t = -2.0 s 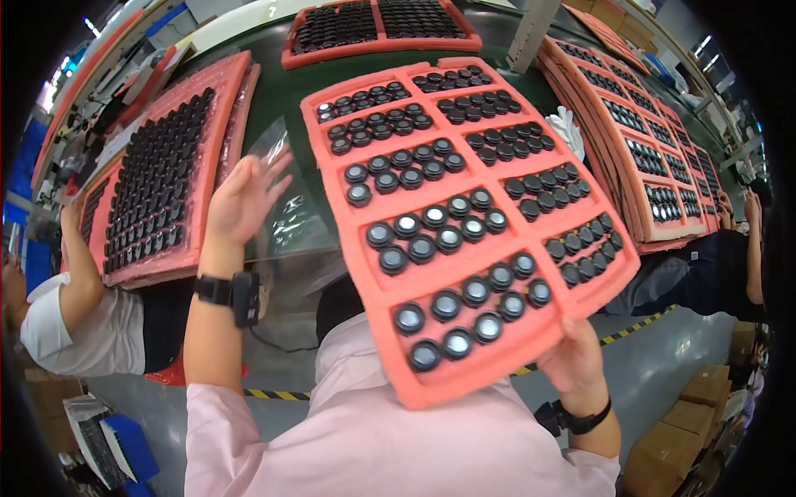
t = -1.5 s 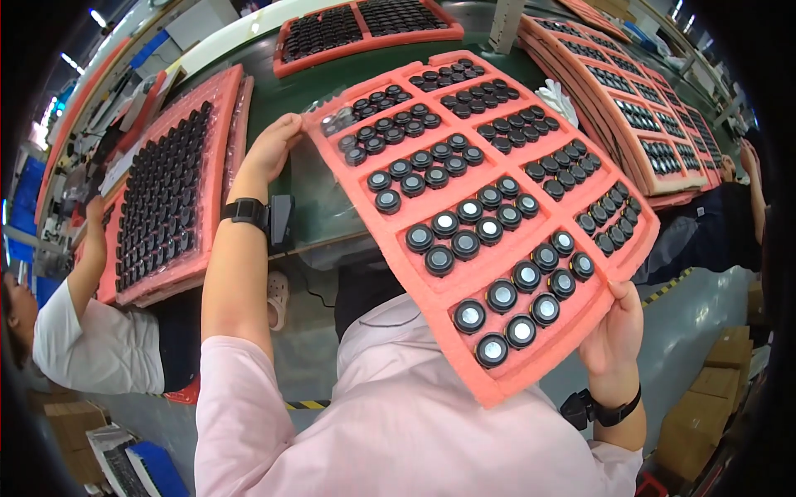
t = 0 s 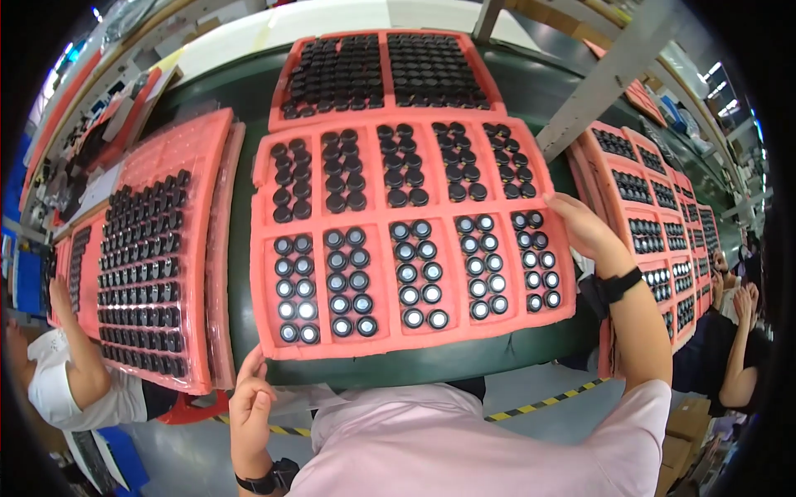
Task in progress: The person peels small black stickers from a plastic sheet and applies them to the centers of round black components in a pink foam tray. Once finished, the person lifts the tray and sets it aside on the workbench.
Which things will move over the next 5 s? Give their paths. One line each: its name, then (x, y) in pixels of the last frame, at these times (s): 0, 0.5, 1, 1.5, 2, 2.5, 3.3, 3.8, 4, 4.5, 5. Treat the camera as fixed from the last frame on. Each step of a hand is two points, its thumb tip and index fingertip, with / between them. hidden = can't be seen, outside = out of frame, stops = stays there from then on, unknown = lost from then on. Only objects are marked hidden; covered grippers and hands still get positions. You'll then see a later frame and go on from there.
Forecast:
clear plastic sticker sheet: (296, 398) (252, 476) (299, 405) (301, 394) (309, 398) (315, 396) (301, 396) (315, 401) stops
small round black sticker: hidden hidden hidden hidden (299, 394) (307, 393) (300, 402) (283, 354) stops
left hand: (263, 389)/(272, 398) (226, 458)/(234, 458) (280, 416)/(273, 400) (300, 407)/(283, 382) (309, 409)/(292, 388) (314, 409)/(297, 389) (302, 411)/(285, 388) (312, 413)/(296, 398) (313, 412)/(294, 401) (315, 413)/(294, 405) unknown
right hand: (546, 196)/(530, 194) (493, 373)/(465, 342) (342, 396)/(315, 371) (318, 404)/(306, 379) (325, 400)/(311, 388) (327, 397)/(316, 388) (321, 398)/(312, 390) (302, 349)/(301, 345) stops

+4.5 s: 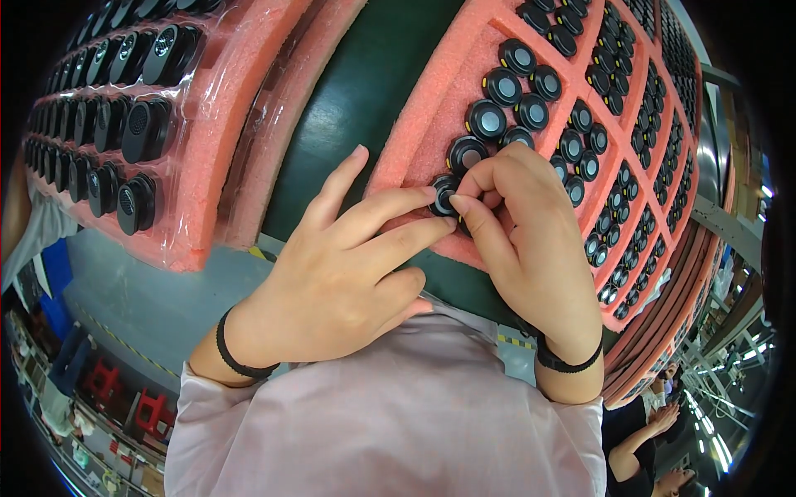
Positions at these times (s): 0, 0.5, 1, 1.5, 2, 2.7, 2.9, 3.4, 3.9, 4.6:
clear plastic sticker sheet: (438, 302) (440, 305) (442, 309) (447, 325) (468, 319) (478, 316) (478, 315) (461, 303) (463, 322) (461, 320)
small round black sticker: hidden hidden hidden hidden hidden hidden (477, 318) (470, 317) (483, 225) (478, 220)
right hand: (466, 200)/(476, 197) (467, 198)/(478, 196) (492, 225)/(505, 214) (457, 344)/(462, 310) (464, 332)/(490, 308) (472, 320)/(496, 307) (471, 316)/(495, 305) (470, 319)/(492, 307) (496, 230)/(508, 222) (495, 222)/(508, 217)

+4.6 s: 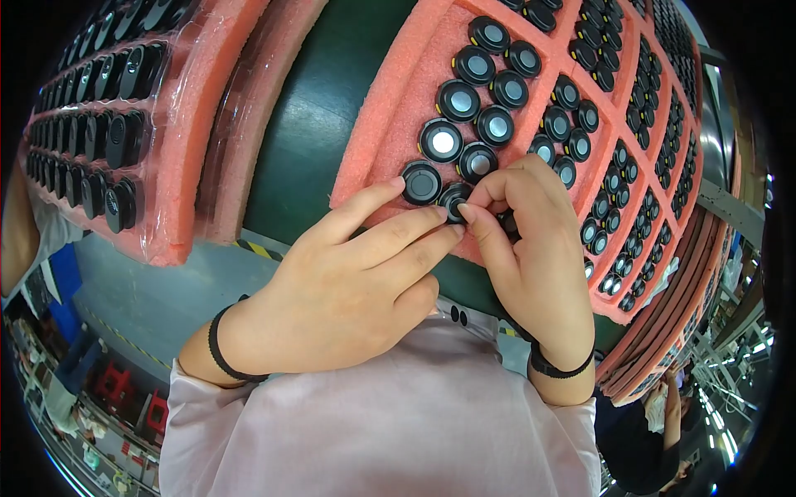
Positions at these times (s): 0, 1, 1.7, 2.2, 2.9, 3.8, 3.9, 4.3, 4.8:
clear plastic sticker sheet: (445, 313) (480, 306) (493, 308) (488, 303) (494, 299) (492, 309) (492, 309) (493, 311) (505, 308)
small round black sticker: hidden hidden (494, 305) (482, 321) (526, 295) (507, 218) (507, 218) (505, 217) (506, 212)
small round black sticker: hidden hidden hidden hidden (506, 301) (499, 308) (499, 308) (500, 310) (520, 312)
left hand: (422, 314)/(401, 290) (440, 323)/(452, 285) (455, 320)/(483, 285) (451, 317)/(476, 281) (440, 307)/(458, 279) (455, 303)/(456, 284) (455, 301)/(457, 284) (456, 305)/(457, 286) (464, 315)/(481, 285)
right hand: (478, 209)/(490, 203) (478, 320)/(505, 301) (492, 307)/(511, 304) (484, 319)/(511, 304) (522, 288)/(533, 281) (521, 223)/(531, 217) (521, 222)/(531, 216) (522, 219)/(532, 214) (513, 317)/(533, 306)

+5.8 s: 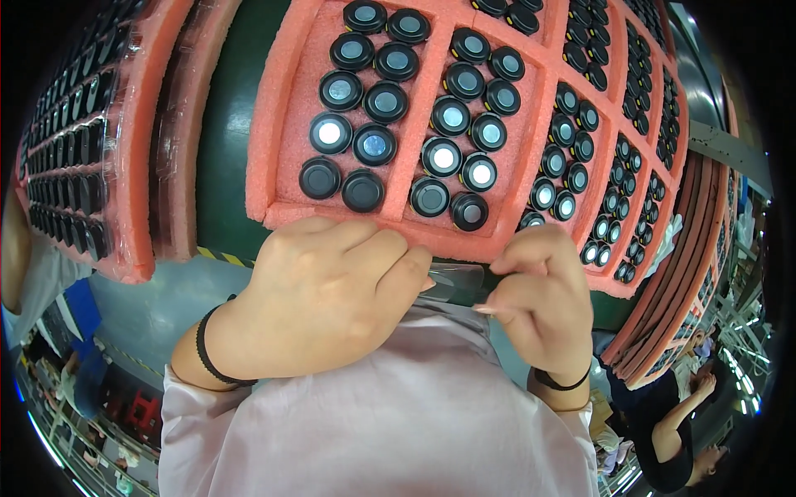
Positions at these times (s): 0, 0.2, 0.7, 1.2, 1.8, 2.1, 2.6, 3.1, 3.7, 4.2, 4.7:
clear plastic sticker sheet: (450, 281) (461, 299) (462, 308) (460, 309) (461, 309) (464, 304) (527, 317) (697, 376) hidden hidden hidden
small round black sticker: (479, 306) (496, 234) (472, 213) (469, 211) (474, 202) (474, 202) (474, 202) hidden hidden hidden hidden
left hand: (400, 295)/(411, 259) (410, 304)/(421, 278) (426, 297)/(421, 282) (426, 297)/(418, 283) (424, 297)/(419, 283) (424, 292)/(422, 277) (491, 340)/(497, 280) unknown
right hand: (485, 297)/(491, 288) (493, 242)/(508, 232) (489, 214)/(498, 209) (487, 211)/(496, 207) (497, 215)/(500, 208) (499, 243)/(484, 210) (527, 358)/(518, 272) (655, 322)/(667, 275) unknown

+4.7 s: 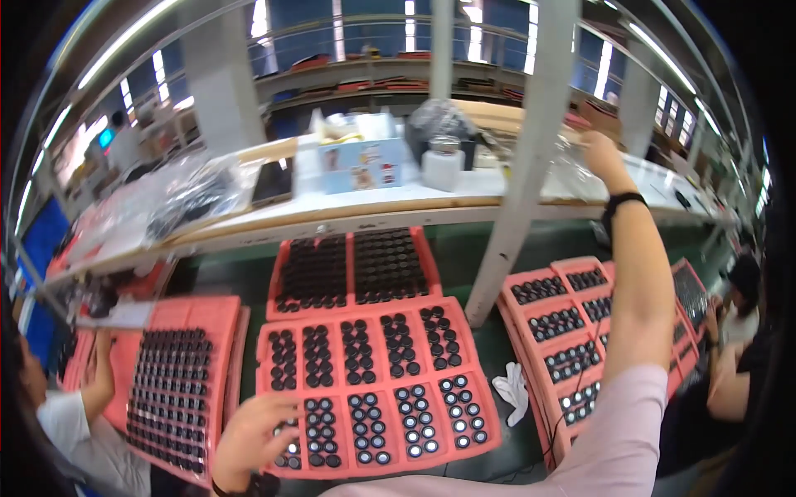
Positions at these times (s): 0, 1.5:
clear plastic bag of black sticker sheets: (193, 201) (205, 181)
left hand: (297, 431)/(298, 412) (174, 201)/(173, 196)
right hand: (595, 150)/(586, 141) (272, 135)/(265, 132)

